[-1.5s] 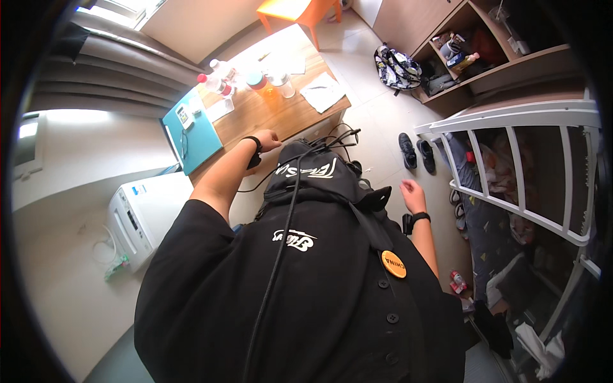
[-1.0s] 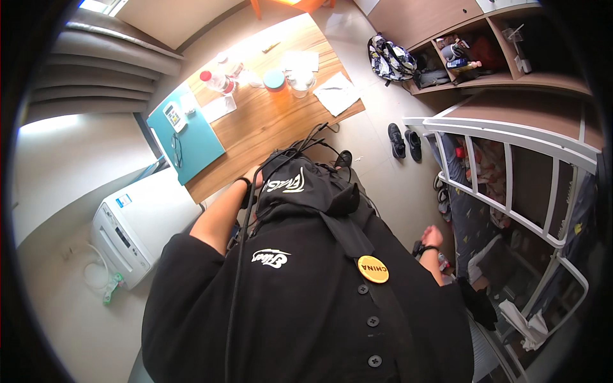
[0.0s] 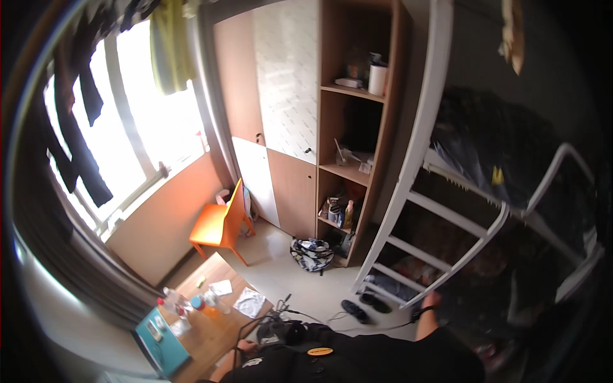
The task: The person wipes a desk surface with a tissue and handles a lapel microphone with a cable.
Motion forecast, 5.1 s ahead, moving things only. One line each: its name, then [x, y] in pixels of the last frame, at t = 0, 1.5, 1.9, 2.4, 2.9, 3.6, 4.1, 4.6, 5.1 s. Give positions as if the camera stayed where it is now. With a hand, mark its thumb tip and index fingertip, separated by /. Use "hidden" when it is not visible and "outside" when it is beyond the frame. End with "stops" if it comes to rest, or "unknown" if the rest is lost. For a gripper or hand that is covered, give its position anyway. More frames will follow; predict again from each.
white tissue: [250, 303] [212, 351] [221, 343] [237, 322] [251, 310] [212, 353] [225, 331] [197, 352] [192, 331]
left hand: [259, 341]/[257, 343] [237, 359]/[220, 349] [251, 342]/[231, 337] [266, 323]/[241, 316] [276, 313]/[255, 306] [232, 357]/[217, 344] [247, 339]/[231, 329] [220, 357]/[204, 348] [210, 341]/[199, 330]
right hand: [431, 289]/[430, 291] [355, 301]/[357, 304] [367, 307]/[369, 310] [388, 313]/[388, 318] [387, 307]/[387, 312] [357, 307]/[359, 310] [383, 324]/[386, 324] [376, 318]/[376, 315] [368, 321]/[368, 317]

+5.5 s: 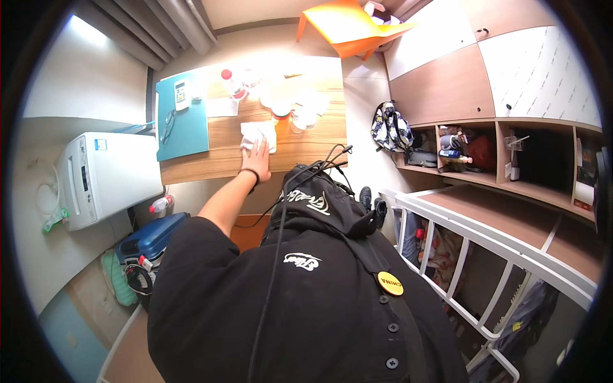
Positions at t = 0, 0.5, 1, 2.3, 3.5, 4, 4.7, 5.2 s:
white tissue: [259, 136] [276, 155] [276, 148] [257, 147] [224, 154] [229, 143] [238, 154] [245, 159]
left hand: [267, 169]/[266, 141] [280, 181]/[282, 168] [293, 178]/[291, 160] [279, 166]/[276, 143] [257, 161]/[246, 149] [269, 156]/[260, 144] [265, 162]/[257, 152] [263, 157]/[259, 155]
right hand: [383, 258]/[386, 252] [380, 250]/[378, 250] [388, 241]/[383, 245] [376, 237]/[374, 239] [377, 222]/[375, 222] [368, 244]/[366, 245] [369, 237]/[365, 239] [372, 240]/[371, 240]

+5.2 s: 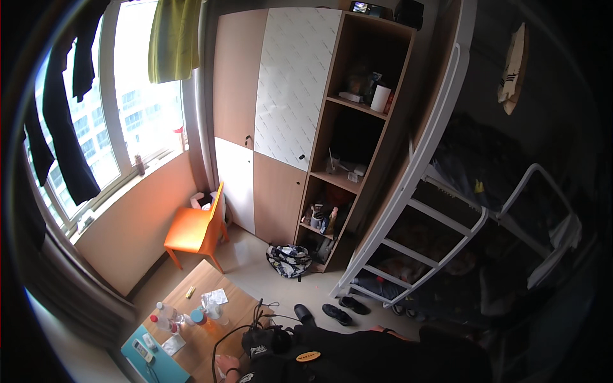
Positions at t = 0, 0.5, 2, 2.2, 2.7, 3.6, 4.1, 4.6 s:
white tissue: [220, 365] [217, 372] [200, 373] [201, 373] [222, 376] [226, 369] [207, 380] [219, 368]
left hand: [230, 355]/[227, 355] [221, 354]/[222, 359] [209, 364]/[208, 367] [206, 364]/[205, 367] [226, 362]/[222, 365] [239, 361]/[233, 360] [214, 366]/[212, 369] [225, 353]/[224, 355]
right hand: [356, 323]/[356, 324] [351, 314]/[352, 317] [349, 320]/[349, 320] [343, 316]/[345, 319] [356, 325]/[359, 326] [364, 325]/[365, 325] [352, 318]/[354, 322] [352, 318]/[353, 321]

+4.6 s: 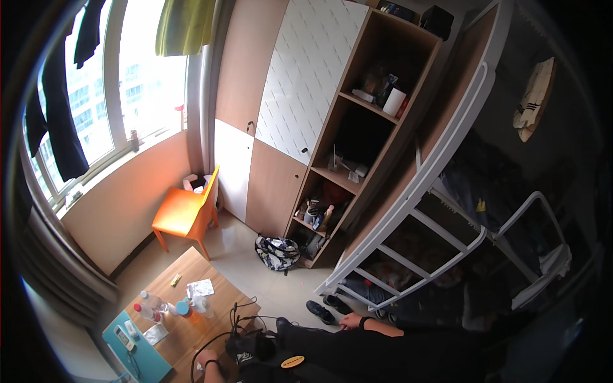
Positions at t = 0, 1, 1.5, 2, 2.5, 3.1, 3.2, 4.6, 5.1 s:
white tissue: [201, 362] [217, 338] [225, 324] [210, 344] [185, 350] [178, 327] [179, 327] [226, 342] [232, 332]
left hand: [208, 347]/[207, 348] [246, 339]/[243, 343] [227, 323]/[221, 321] [222, 350]/[211, 341] [210, 350]/[191, 341] [192, 328]/[179, 314] [192, 327]/[180, 313] [243, 332]/[220, 333] [248, 323]/[230, 323]
right hand: [339, 320]/[339, 324] [334, 296]/[335, 298] [314, 270]/[314, 273] [329, 278]/[330, 282] [337, 305]/[335, 305] [344, 298]/[345, 300] [346, 298]/[347, 299] [310, 272]/[309, 273] [273, 260]/[259, 254]

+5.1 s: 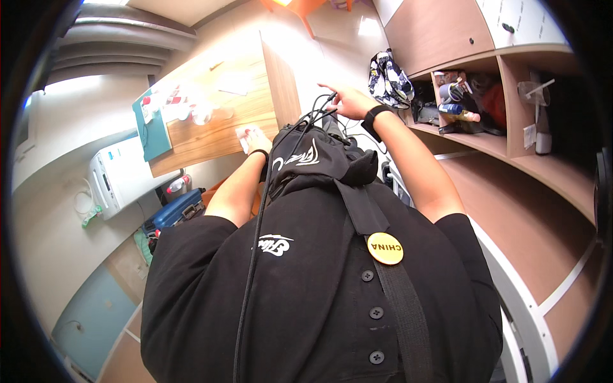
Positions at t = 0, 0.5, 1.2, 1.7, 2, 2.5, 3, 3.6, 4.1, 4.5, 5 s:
white tissue: [247, 136] [250, 146] [252, 142] [260, 128] [263, 122] [243, 85] [247, 83] [255, 84] [238, 59] [260, 91] [261, 120]
left hand: [270, 136]/[253, 125] [277, 144]/[261, 136] [266, 131]/[250, 134] [276, 117]/[257, 121] [276, 110]/[261, 116] [269, 75]/[244, 76] [264, 71]/[249, 72] [269, 72]/[254, 74] [259, 45]/[237, 51] [276, 77]/[254, 86] [271, 104]/[255, 118]
right hand: [330, 106]/[320, 85] [324, 36]/[320, 35] [406, 57]/[405, 59] [409, 46]/[406, 48] [404, 35]/[401, 37] [350, 5]/[349, 8] outside outside outside outside outside

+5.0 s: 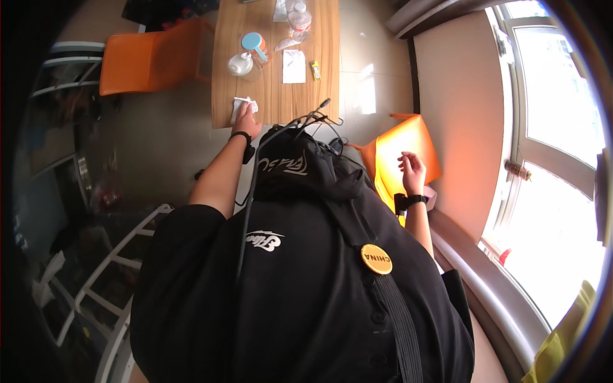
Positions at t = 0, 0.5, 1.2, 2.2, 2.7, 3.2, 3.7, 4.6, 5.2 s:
white tissue: [244, 107] [245, 110] [269, 125] [307, 94] [326, 81] [311, 92] [314, 116] [313, 85] [300, 112]
left hand: [258, 119]/[249, 100] [256, 110]/[250, 102] [295, 124]/[271, 119] [320, 93]/[312, 93] [330, 87]/[326, 73] [316, 98]/[311, 91] [332, 120]/[320, 115] [320, 91]/[320, 77] [306, 113]/[299, 108]
right hand: [404, 154]/[401, 152] [413, 111]/[410, 109] [437, 63]/[435, 64] [457, 96]/[455, 97] [454, 82]/[452, 84] [441, 56]/[438, 56] [422, 38]/[420, 40] [424, 31]/[427, 35] [417, 57]/[415, 60]

